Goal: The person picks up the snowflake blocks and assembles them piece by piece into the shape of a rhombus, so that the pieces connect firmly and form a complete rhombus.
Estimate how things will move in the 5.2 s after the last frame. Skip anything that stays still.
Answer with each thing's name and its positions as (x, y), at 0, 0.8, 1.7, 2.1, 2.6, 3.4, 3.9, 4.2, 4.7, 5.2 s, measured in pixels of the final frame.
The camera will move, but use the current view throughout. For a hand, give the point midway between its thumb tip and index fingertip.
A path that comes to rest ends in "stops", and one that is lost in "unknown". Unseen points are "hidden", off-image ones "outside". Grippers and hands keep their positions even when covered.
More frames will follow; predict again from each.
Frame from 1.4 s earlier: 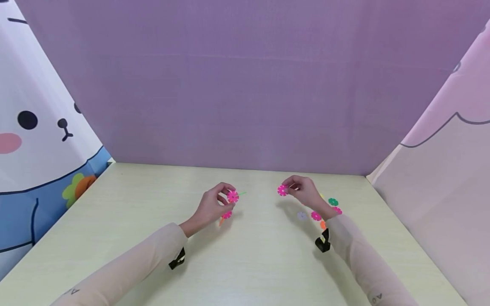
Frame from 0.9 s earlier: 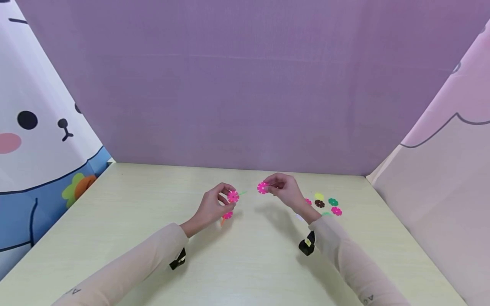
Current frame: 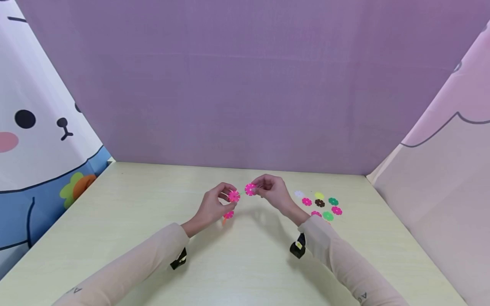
white snowflake block: hidden hidden (302, 215) (302, 215) (302, 215) (302, 215) (302, 215) (301, 215) (303, 216) (293, 198)
right hand: (252, 187) (248, 189) (247, 189) (248, 189) (257, 189) (295, 209) (300, 216) (300, 216) (302, 213) (291, 198)

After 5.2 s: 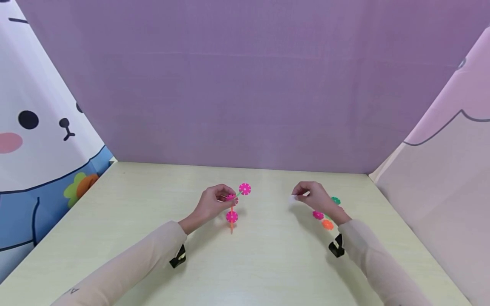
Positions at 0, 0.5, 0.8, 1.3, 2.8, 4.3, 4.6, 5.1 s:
white snowflake block: (295, 197) (276, 185) (266, 179) (258, 182) (256, 182) (253, 185) (251, 184) (249, 182)
right hand: (293, 197) (275, 184) (267, 179) (258, 181) (256, 182) (254, 184) (267, 184) (291, 190)

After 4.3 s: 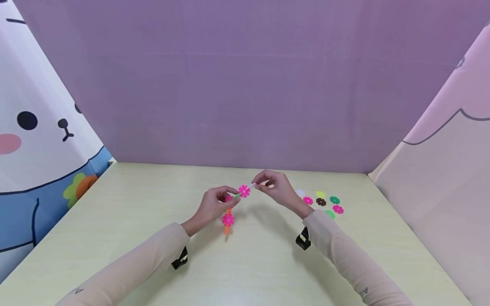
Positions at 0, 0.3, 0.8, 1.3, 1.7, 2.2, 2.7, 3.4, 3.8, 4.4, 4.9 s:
white snowflake block: (300, 193) (300, 193) (300, 193) (300, 193) (300, 191) (300, 192) (299, 193) (281, 177) (265, 172) (252, 172) (251, 172)
right hand: (253, 184) (266, 184) (290, 190) (298, 194) (299, 193) (299, 193) (299, 191) (282, 175) (266, 170) (253, 169) (253, 170)

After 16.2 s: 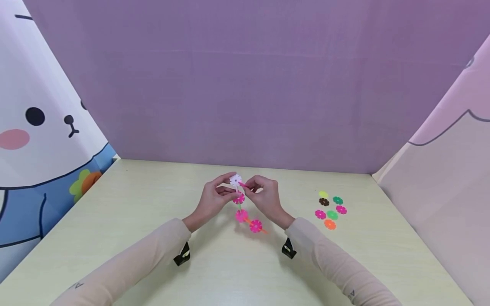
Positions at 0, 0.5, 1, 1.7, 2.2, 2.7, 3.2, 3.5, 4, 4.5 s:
white snowflake block: (236, 180) (234, 181) (229, 181) stops
pink snowflake block: (321, 214) (321, 214) (321, 214) (321, 214) (321, 214) (319, 213) (320, 212) (313, 205) (293, 201) (269, 200)
left hand: (236, 184) (235, 184) (231, 186) stops
right hand: (242, 187) (242, 186) (262, 190) (304, 204) (316, 214) (318, 215) (319, 209) (313, 202) (293, 200) (270, 197)

